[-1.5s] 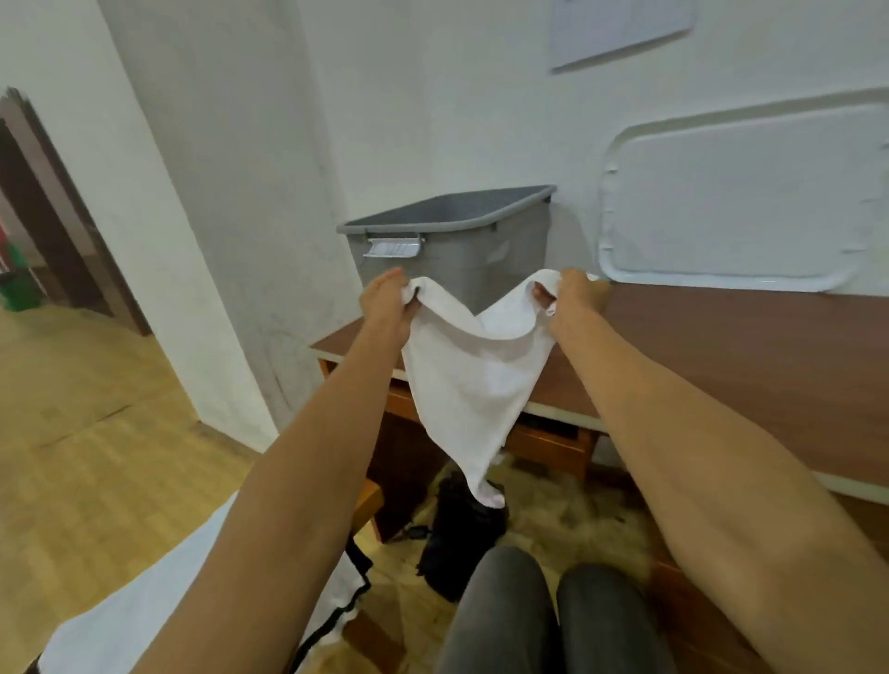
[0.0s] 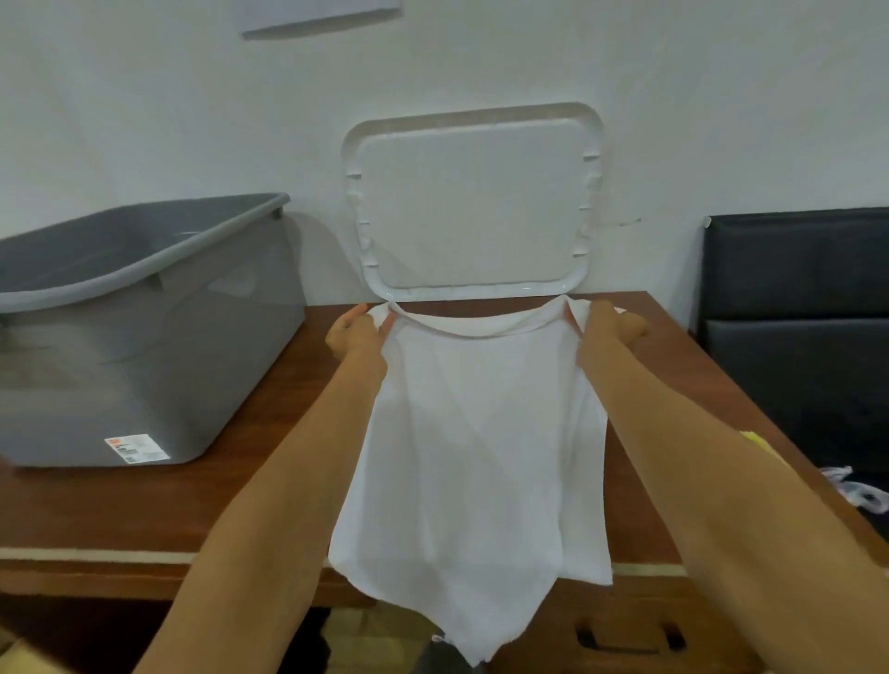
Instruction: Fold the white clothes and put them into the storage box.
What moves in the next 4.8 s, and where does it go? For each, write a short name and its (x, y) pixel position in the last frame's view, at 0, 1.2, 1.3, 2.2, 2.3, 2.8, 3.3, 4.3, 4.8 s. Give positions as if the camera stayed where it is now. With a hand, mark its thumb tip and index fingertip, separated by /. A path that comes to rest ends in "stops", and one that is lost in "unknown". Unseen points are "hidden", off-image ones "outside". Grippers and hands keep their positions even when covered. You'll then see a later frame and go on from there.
white sleeveless shirt: (476, 466) (480, 490) (482, 491) (486, 463) (485, 460) (485, 461) (483, 458) (478, 451) (478, 436)
left hand: (368, 329)/(372, 311) (422, 346)/(422, 339) (424, 343)/(419, 331) (429, 326)/(418, 313) (429, 325)/(418, 312) (429, 324)/(418, 311) (416, 319)/(413, 320) (433, 327)/(427, 318) (463, 407)/(450, 396)
right hand: (593, 301)/(612, 311) (558, 320)/(569, 324) (561, 318)/(568, 321) (548, 310)/(561, 306) (546, 306)/(559, 303) (554, 301)/(562, 293) (530, 321)/(533, 330) (504, 319)/(529, 309) (514, 392)/(540, 379)

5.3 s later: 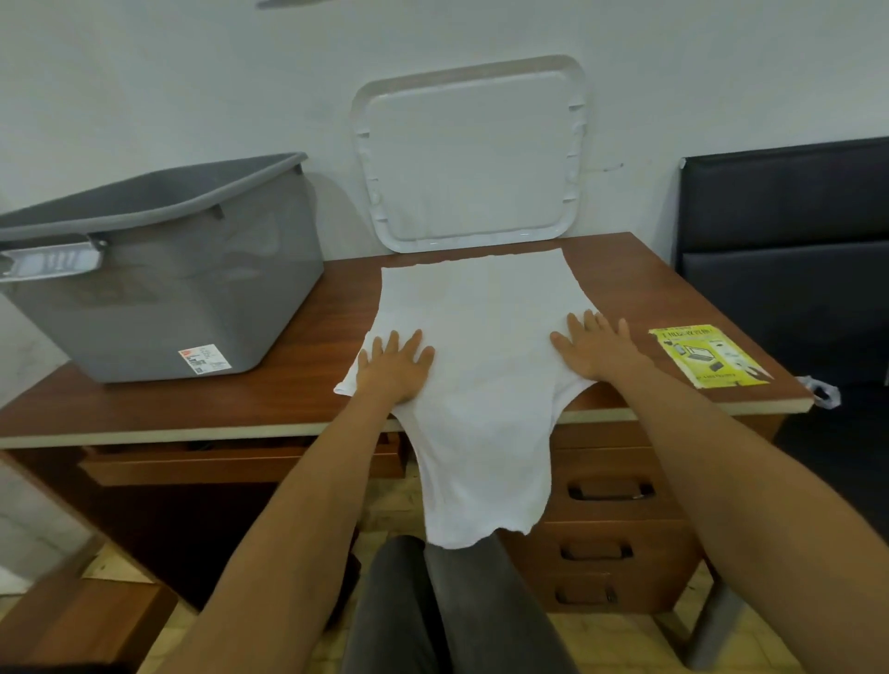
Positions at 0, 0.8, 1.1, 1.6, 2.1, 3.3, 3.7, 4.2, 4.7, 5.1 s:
white sleeveless shirt: (483, 361) (490, 377) (490, 395) (489, 402) (489, 417) (480, 322) (482, 319) (475, 325) stops
left hand: (428, 348)/(416, 328) (428, 379)/(401, 362) (426, 414)/(411, 407) (467, 513)/(454, 504) (448, 471)/(459, 463) (437, 285)/(427, 290) (439, 275)/(439, 290) (456, 308)/(432, 297) (419, 279)/(415, 286) (436, 288)/(426, 284)
right hand: (557, 331)/(573, 312) (550, 372)/(564, 346) (561, 395)/(587, 373) (532, 484)/(547, 475) (540, 459)/(551, 447) (533, 287)/(535, 298) (533, 285)/(526, 276) (489, 303)/(498, 298) (516, 267)/(521, 261) (489, 288)/(488, 288)

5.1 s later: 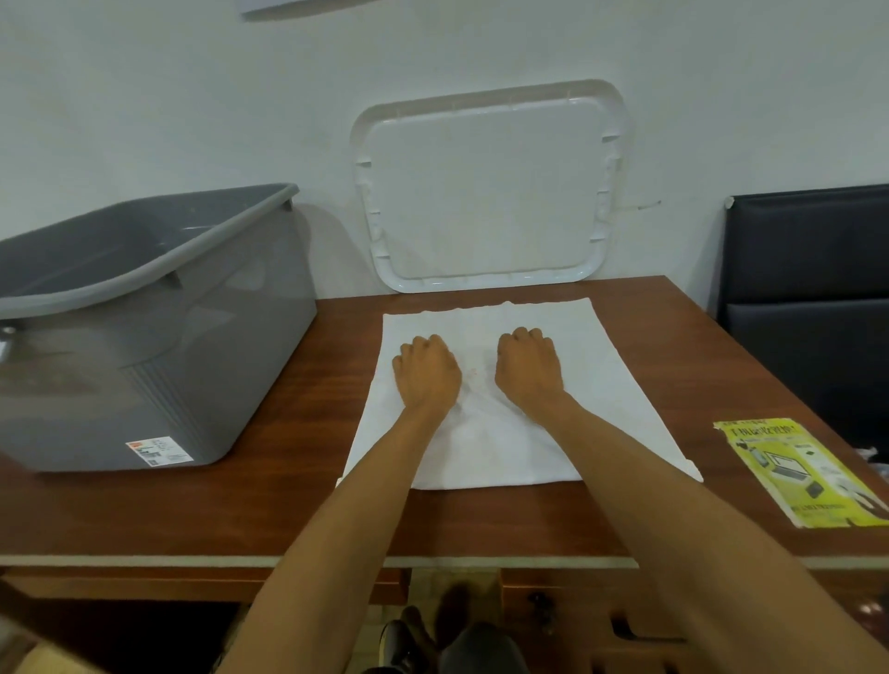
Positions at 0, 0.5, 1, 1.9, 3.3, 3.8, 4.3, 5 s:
white sleeveless shirt: (493, 400) (497, 401) (496, 400) (501, 401) (498, 387) (491, 355) (491, 352) (498, 356)
left hand: (447, 353)/(436, 346) (470, 375)/(462, 355) (469, 367)/(457, 353) (451, 411)/(425, 400) (354, 362)/(341, 358) (379, 314)/(368, 315) (394, 317)/(390, 323) (485, 344)/(470, 326)
right hand: (512, 354)/(509, 354) (525, 371)/(527, 371) (527, 350)/(539, 325) (539, 394)/(579, 385) (647, 327)/(640, 331) (598, 289)/(606, 292) (583, 295)/(586, 298) (493, 339)/(503, 321)

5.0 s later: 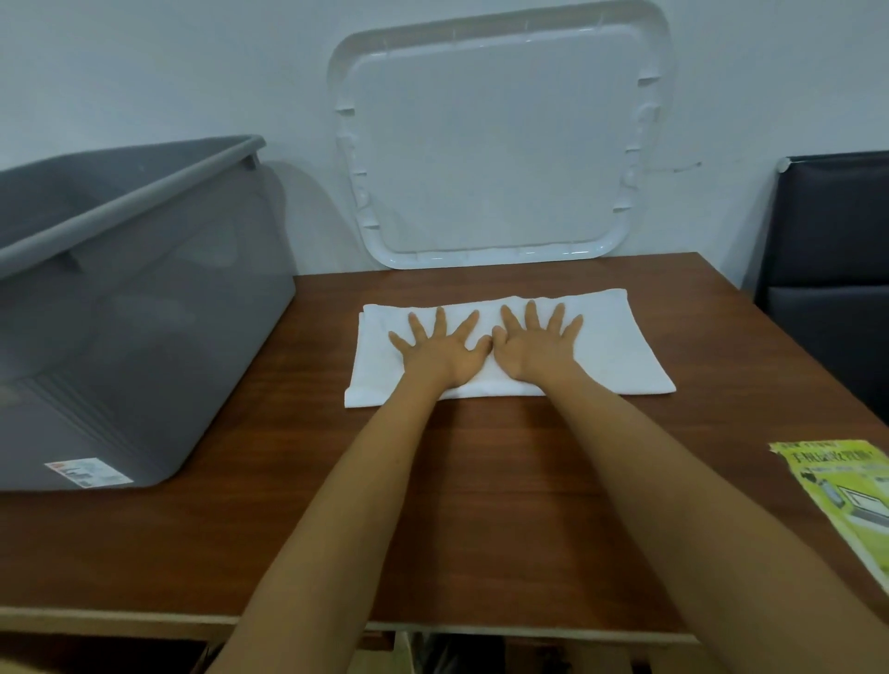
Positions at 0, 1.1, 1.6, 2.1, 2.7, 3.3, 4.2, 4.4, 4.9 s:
white sleeveless shirt: (503, 347) (498, 414) (469, 419) (473, 422) (547, 411) (483, 430) (471, 418) (470, 421) (456, 427)
left hand: (489, 334)/(471, 311) (532, 378)/(519, 348) (614, 374)/(592, 333) (605, 350)/(571, 323) (605, 290)/(604, 285) (494, 312)/(493, 259) (351, 387)/(375, 373) (352, 397)/(373, 387) (454, 393)/(436, 367)
right hand: (498, 326)/(509, 304) (588, 394)/(614, 377) (657, 413)/(672, 404) (701, 394)/(697, 385) (678, 334)/(690, 335) (498, 352)/(508, 359) (384, 498)/(401, 476) (344, 477)/(387, 484) (483, 438)/(501, 405)

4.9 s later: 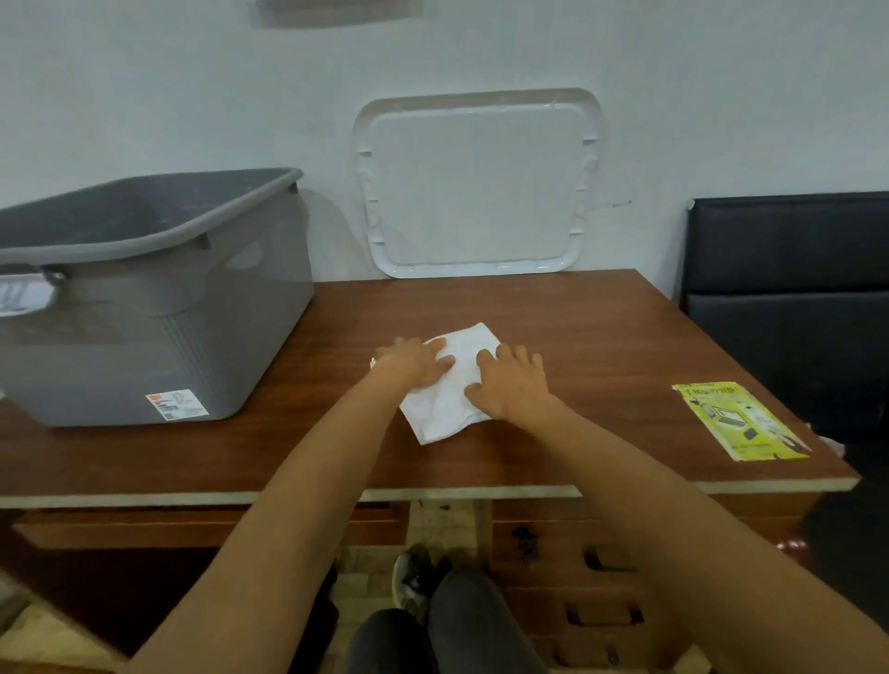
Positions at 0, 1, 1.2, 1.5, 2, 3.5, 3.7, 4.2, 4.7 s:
white sleeveless shirt: (451, 382) (468, 353) (458, 326) (438, 269) (375, 104) (202, 283) (210, 292) (201, 280) (216, 303)
left hand: (450, 358)/(435, 344) (442, 330)/(429, 337) (425, 307)/(420, 311) (397, 250)/(393, 252) (326, 71)/(318, 92) (164, 271)/(159, 285) (161, 286)/(151, 302) (184, 278)/(192, 255) (208, 295)/(204, 278)
right hand: (473, 382)/(485, 363) (489, 318)/(508, 316) (483, 287)/(490, 290) (468, 234)/(476, 247) (410, 76)/(420, 95) (234, 261)/(264, 273) (242, 280)/(280, 282) (208, 273)/(223, 259) (218, 300)/(242, 281)

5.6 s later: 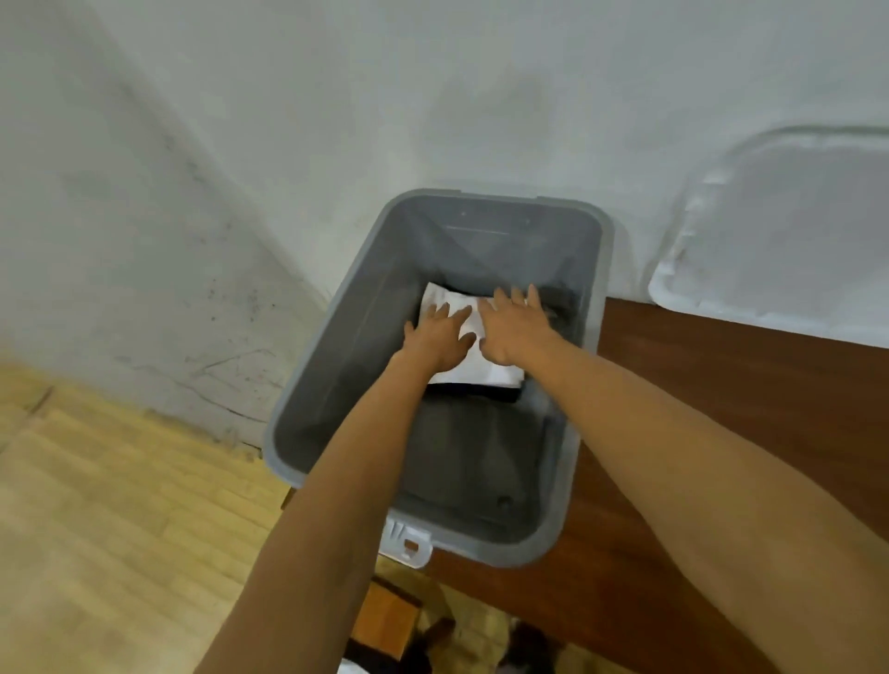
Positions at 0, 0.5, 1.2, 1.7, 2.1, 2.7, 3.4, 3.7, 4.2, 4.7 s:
left hand: (471, 333)/(465, 304) (689, 376)/(683, 339) (864, 363)/(844, 305) (798, 309)/(778, 271) (776, 313)/(752, 296) (745, 354)/(726, 344) (669, 451)/(673, 419) (643, 489)/(650, 472) (556, 671)/(560, 639) outside
right hand: (483, 339)/(483, 298) (715, 393)/(703, 332) outside (855, 322)/(873, 273) (878, 342)/outside (793, 405)/(809, 365) (695, 466)/(701, 425) (643, 483)/(651, 457) outside/(615, 641) outside

